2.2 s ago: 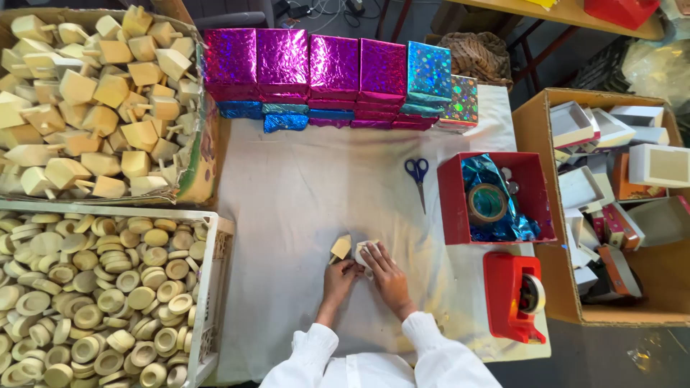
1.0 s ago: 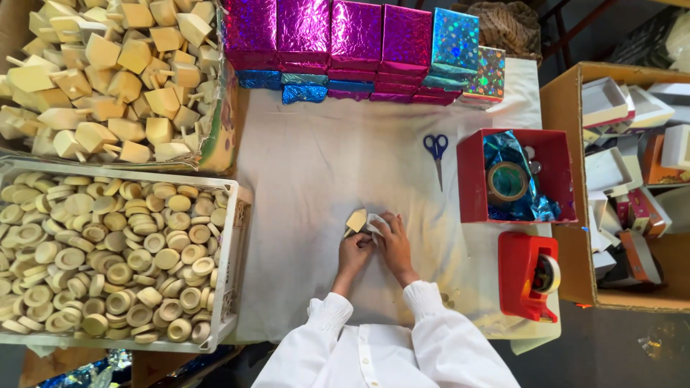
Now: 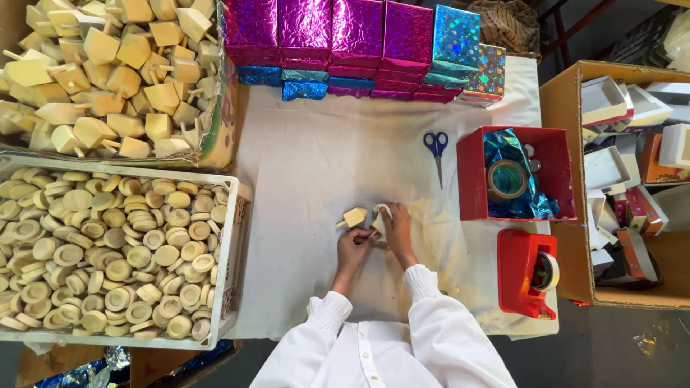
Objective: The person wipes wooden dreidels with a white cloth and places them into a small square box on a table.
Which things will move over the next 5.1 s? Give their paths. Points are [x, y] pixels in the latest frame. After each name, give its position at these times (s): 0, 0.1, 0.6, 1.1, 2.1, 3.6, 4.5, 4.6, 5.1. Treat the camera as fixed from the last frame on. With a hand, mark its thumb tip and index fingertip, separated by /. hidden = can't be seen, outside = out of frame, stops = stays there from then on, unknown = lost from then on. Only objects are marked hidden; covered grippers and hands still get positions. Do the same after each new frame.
white cloth: [383, 211] [389, 205] [375, 213] [399, 218] [356, 215] [388, 248] [386, 241] [373, 244] [406, 260]
wooden dreidel: [378, 224] [380, 225] [384, 224] [389, 222] [415, 218] stops
wooden dreidel: [355, 217] [355, 217] [355, 217] [355, 217] hidden [392, 223] [359, 246] [352, 240] [352, 255]
left hand: [376, 236]/[373, 233] [375, 237]/[373, 233] [373, 237]/[372, 233] [374, 235]/[377, 233] [351, 236]/[349, 233] [374, 253]/[376, 249] [364, 256]/[346, 226] [357, 251]/[335, 222] [354, 266]/[348, 242]
right hand: [382, 208]/[382, 204] [388, 200]/[387, 198] [373, 205]/[376, 211] [418, 212]/[394, 206] [349, 214]/[354, 208] [394, 231]/[390, 220] [411, 230]/[393, 230] [386, 232]/[376, 230] [410, 248]/[412, 247]

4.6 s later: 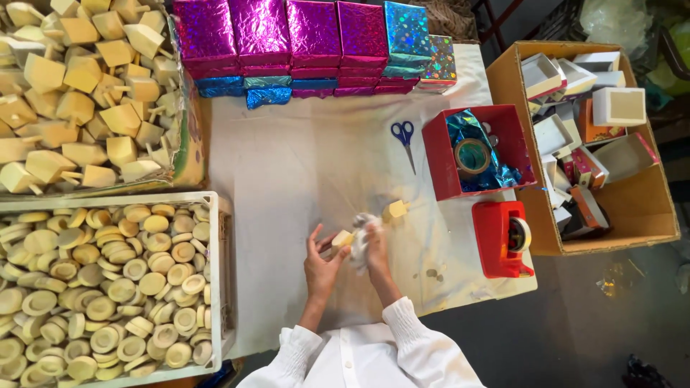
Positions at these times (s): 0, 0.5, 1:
white cloth: [363, 239] [397, 250] [435, 250]
wooden dreidel: [343, 239] [345, 254] [352, 221]
left hand: [350, 249]/[323, 224] [350, 264]/[340, 242] [371, 227]/[358, 208]
right hand: [374, 226]/[364, 226] [400, 237]/[401, 236] [456, 234]/[433, 233]

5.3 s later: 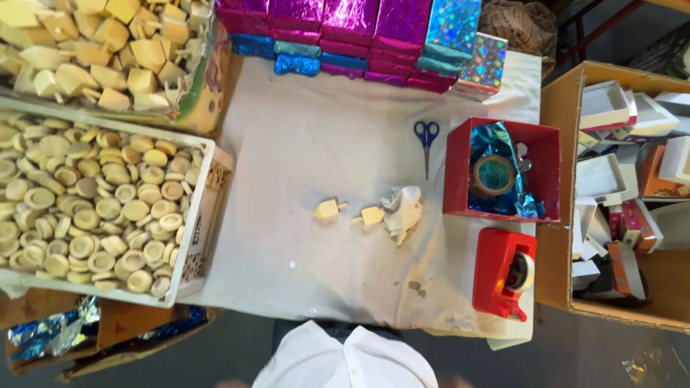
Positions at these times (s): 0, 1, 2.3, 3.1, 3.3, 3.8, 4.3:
white cloth: [402, 212] [363, 210] [323, 210] [375, 197] [362, 213] [373, 195] [392, 203]
wooden dreidel: [372, 216] hidden [386, 220] hidden hidden hidden [380, 222]
right hand: [436, 373]/[433, 370] [368, 207]/[367, 198] [315, 209]/[319, 199] [378, 189]/[377, 192] [376, 204]/[381, 200] [381, 189]/[385, 190] [394, 211]/[400, 201]

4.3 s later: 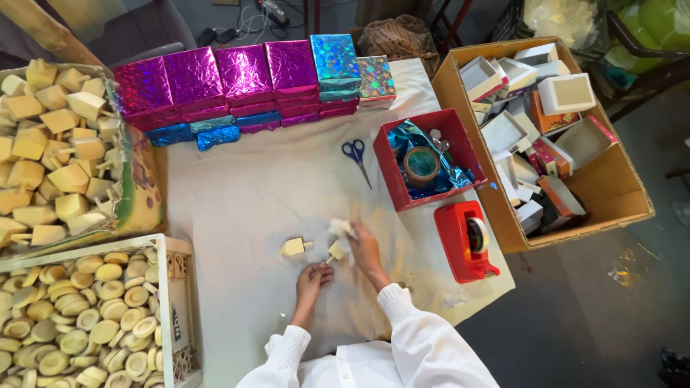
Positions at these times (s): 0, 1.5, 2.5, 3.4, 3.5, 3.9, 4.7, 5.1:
wooden dreidel: [337, 250] [321, 232] [310, 231] stops
round wooden disc: hidden hidden hidden hidden hidden [37, 351] [276, 295] [312, 269]
left hand: [321, 266]/[327, 266] [308, 314]/[318, 317] [263, 328]/[271, 328] [42, 383]/[7, 387] [78, 344]/[47, 335] [87, 342]/[37, 332] [266, 325]/[256, 302] [98, 304]/[91, 294]
right hand: [345, 235]/[346, 224] [324, 242]/[324, 219] [346, 367]/[344, 365] [243, 340]/[236, 327] [242, 334]/[235, 322] [249, 333]/[244, 320] [293, 293]/[292, 281] [320, 266]/[320, 258]

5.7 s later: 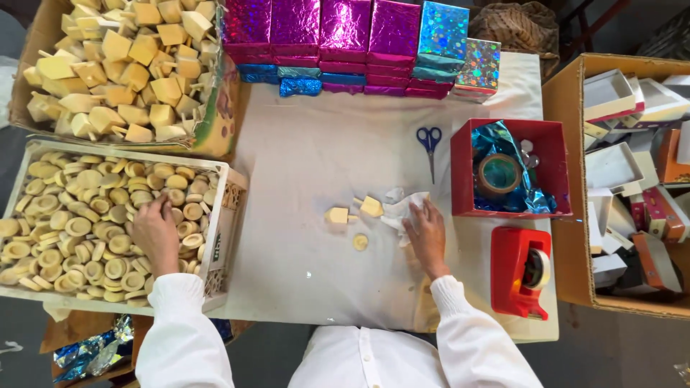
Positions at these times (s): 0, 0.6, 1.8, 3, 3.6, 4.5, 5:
white cloth: [405, 212] [399, 238] [336, 245] [339, 245] [339, 244] [343, 242] [335, 236]
left hand: [169, 203]/[164, 198] [182, 202]/[162, 192] [345, 254]/[344, 239] stops
right hand: [408, 218]/[415, 203] [416, 240]/[411, 226] [353, 248]/[357, 235] [357, 258]/[350, 241] [354, 255]/[346, 238] [364, 257]/[353, 244] [352, 246]/[350, 228]

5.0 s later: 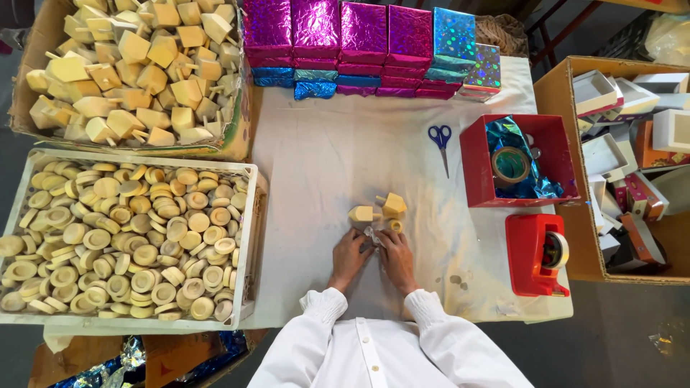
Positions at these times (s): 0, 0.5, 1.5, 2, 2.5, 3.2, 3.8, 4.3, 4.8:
white cloth: [376, 234] [378, 237] [381, 244] [385, 245] [389, 258] [400, 247] [393, 244] [393, 253] [386, 249]
left hand: [374, 250]/[369, 240] [375, 250]/[370, 236] [376, 252]/[375, 234] [376, 250]/[373, 237] [382, 251]/[380, 234] [379, 243]/[371, 232] [388, 264]/[386, 239] [387, 261]/[390, 239] [380, 251]/[382, 235]
right hand: [382, 246]/[378, 228] [383, 242]/[382, 233] [387, 254]/[382, 245] [387, 253]/[389, 239] [387, 243]/[383, 236] [403, 232]/[397, 234] [387, 245]/[392, 243] [398, 238]/[389, 238] [384, 243]/[378, 239]

